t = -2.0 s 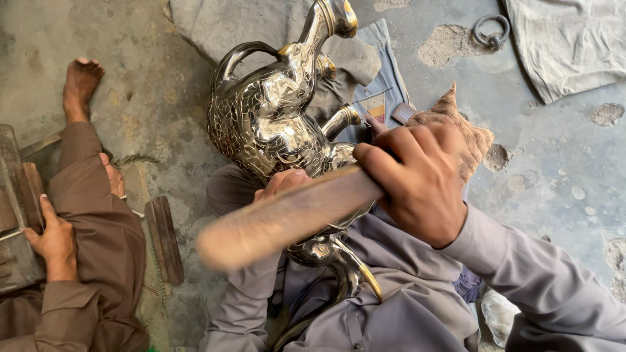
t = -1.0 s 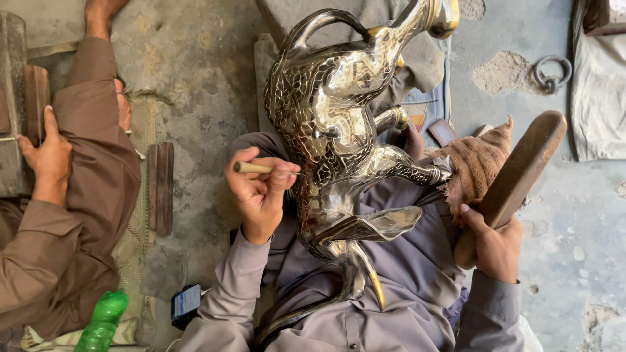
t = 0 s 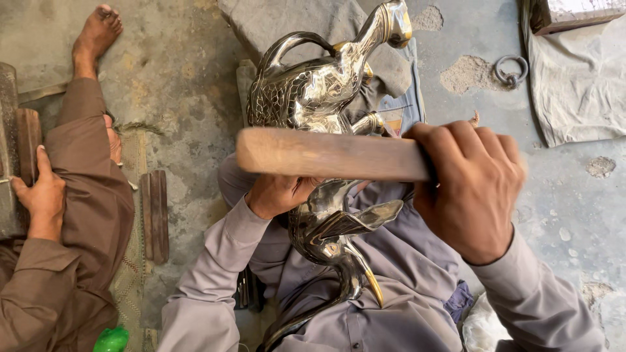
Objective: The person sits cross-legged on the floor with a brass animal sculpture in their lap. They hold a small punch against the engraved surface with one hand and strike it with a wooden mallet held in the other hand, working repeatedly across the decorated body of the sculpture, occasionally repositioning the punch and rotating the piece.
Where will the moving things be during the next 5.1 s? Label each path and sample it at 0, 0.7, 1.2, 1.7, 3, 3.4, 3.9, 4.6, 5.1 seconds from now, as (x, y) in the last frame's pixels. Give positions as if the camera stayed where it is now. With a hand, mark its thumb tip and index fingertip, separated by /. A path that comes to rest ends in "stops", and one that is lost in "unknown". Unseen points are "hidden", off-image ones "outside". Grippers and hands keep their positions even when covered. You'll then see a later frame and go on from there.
wooden mallet stick: (377, 158) (386, 154) (368, 149) (370, 142) (366, 154) (360, 168) (367, 166) (380, 176) (331, 200)
left hand: (324, 174)/(320, 151) (327, 175)/(325, 152) (323, 171)/(319, 153) (324, 171)/(321, 148) (320, 174)/(318, 153) (320, 179)/(319, 157) (318, 181)/(318, 152) (325, 186)/(314, 165) (326, 186)/(318, 166)
right hand: (421, 166)/(413, 133) (418, 157)/(407, 127) (406, 153)/(410, 125) (397, 157)/(403, 131) (403, 159)/(403, 131) (405, 166)/(400, 136) (409, 171)/(406, 140) (402, 159)/(399, 139) (371, 172)/(356, 141)

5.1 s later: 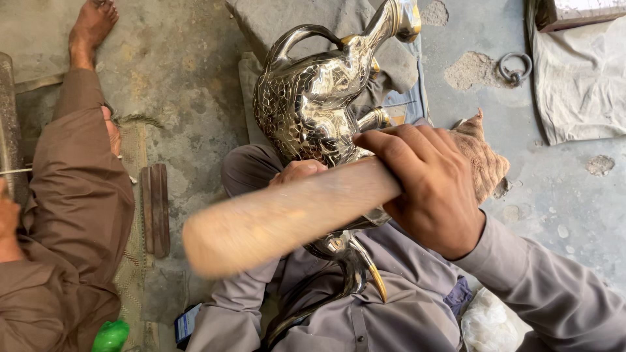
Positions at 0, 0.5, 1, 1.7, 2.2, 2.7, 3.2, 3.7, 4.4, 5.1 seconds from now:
wooden mallet stick: (337, 196) (350, 176) (356, 186) (349, 194) (354, 194) (386, 174) (447, 173) (441, 181) (433, 150) (444, 92)
small engraving punch: hidden hidden hidden hidden hidden (260, 165) (347, 169) (255, 156) (275, 163) (305, 141)
left hand: (329, 182)/(321, 161) (327, 184)/(322, 165) (325, 188)/(318, 171) (325, 188)/(317, 173) (320, 195)/(312, 181) (295, 166)/(290, 140) (343, 181)/(350, 157) (276, 164)/(261, 142) (296, 166)/(282, 149) (322, 138)/(313, 136)
right hand: (377, 168)/(363, 137) (391, 172)/(369, 136) (392, 183)/(369, 142) (392, 178)/(373, 144) (392, 173)/(373, 143) (419, 183)/(413, 145) (446, 187)/(462, 155) (433, 168)/(434, 156) (436, 160)/(440, 137) (454, 94)/(426, 58)

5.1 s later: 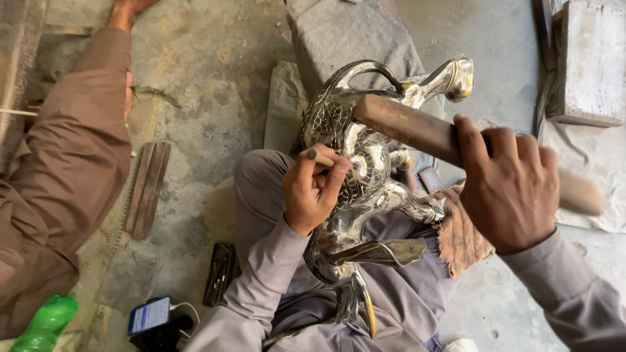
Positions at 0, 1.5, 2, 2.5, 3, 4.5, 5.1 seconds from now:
wooden mallet stick: (469, 152) (506, 156) (478, 137) (372, 91) (485, 103) (428, 112) (340, 125)
small engraving punch: (326, 160) (345, 131) (327, 158) (326, 156) (332, 160) (324, 155) (328, 158)
left hand: (343, 162)/(335, 157) (358, 146)/(351, 123) (343, 158)/(331, 150) (342, 160)/(332, 151) (347, 157)/(340, 157) (340, 156)/(333, 155) (341, 155)/(336, 154)
right hand: (478, 156)/(462, 117) (528, 186)/(523, 137) (501, 122)/(483, 89) (418, 112)/(394, 68) (421, 105)/(395, 83) (392, 105)/(373, 83) (376, 103)/(353, 82)

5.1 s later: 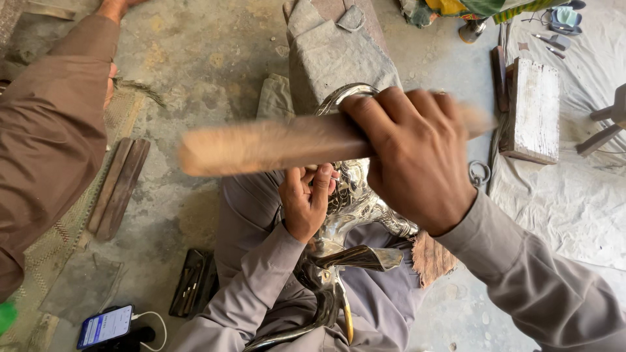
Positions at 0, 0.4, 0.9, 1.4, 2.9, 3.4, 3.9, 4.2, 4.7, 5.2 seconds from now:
wooden mallet stick: (337, 138) (395, 121) (398, 121) (320, 117) (326, 143) (351, 145) (342, 148) (382, 154) (312, 152) (334, 163)
left hand: (328, 167)/(322, 166) (331, 167)/(322, 165) (332, 168)/(326, 167) (329, 169)/(321, 160) (331, 169)/(326, 168) (328, 171)/(321, 174) (327, 174)/(322, 173) stops
right hand: (370, 122)/(354, 100) (367, 118)/(360, 103) (371, 108)/(358, 98) (371, 131)/(361, 107) (371, 149)/(363, 131) (378, 149)/(374, 129) (373, 153)/(372, 135) (372, 141)/(373, 130) (370, 162)/(368, 140) (374, 154)/(373, 144)

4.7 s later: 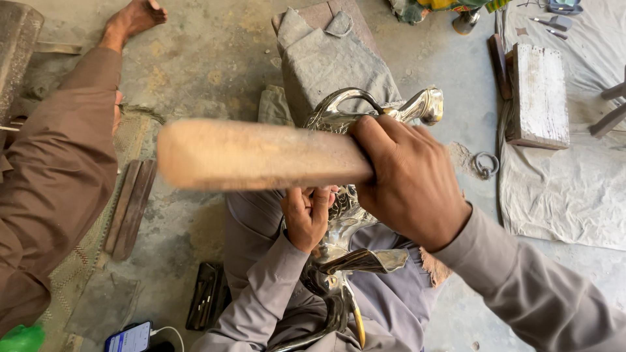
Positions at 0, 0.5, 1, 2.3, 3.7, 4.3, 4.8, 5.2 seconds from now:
wooden mallet stick: (308, 158) (330, 168) (324, 169) (410, 189) (462, 177) (454, 174) (452, 176) (428, 165)
left hand: (326, 186)/(322, 183) (326, 183)/(323, 181) (328, 186)/(322, 184) (324, 183)/(321, 176) (341, 190)/(339, 170) (340, 192)/(335, 181) stops
right hand: (366, 163)/(362, 142) (369, 155)/(367, 146) (379, 161)/(372, 146) (433, 193)/(431, 173) (455, 173)/(436, 138) (446, 173)/(426, 142) (448, 178)/(427, 146) (438, 180)/(432, 145)

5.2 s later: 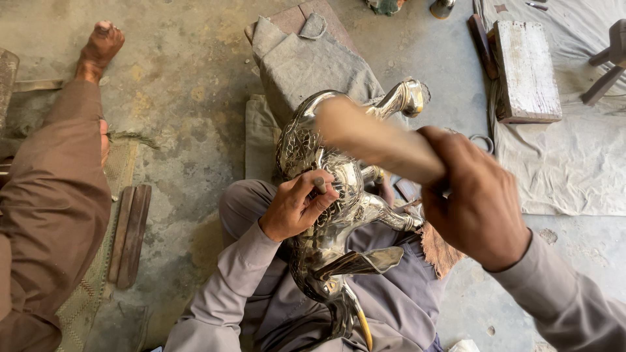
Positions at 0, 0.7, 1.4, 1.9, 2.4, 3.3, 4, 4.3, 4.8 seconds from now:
wooden mallet stick: (416, 158) (441, 168) (431, 168) (422, 169) (422, 164) (316, 190) (331, 200) (382, 181) (360, 184)
small engraving punch: (320, 184) (318, 188) (317, 190) (318, 189) (298, 199) hidden hidden hidden hidden
left hand: (333, 195)/(327, 179) (330, 195)/(323, 185) (330, 199)/(327, 184) (329, 199)/(323, 191) (312, 200)/(306, 195) (312, 201)/(318, 196) (318, 203)/(309, 190) (317, 203)/(314, 193) (320, 205)/(310, 188)
right hand: (428, 172)/(417, 138) (431, 170)/(417, 138) (423, 164)/(409, 146) (421, 164)/(407, 144) (411, 158)/(410, 143) (351, 178)/(350, 159) (351, 184)/(357, 168) (370, 179)/(363, 161) (374, 181)/(364, 160)

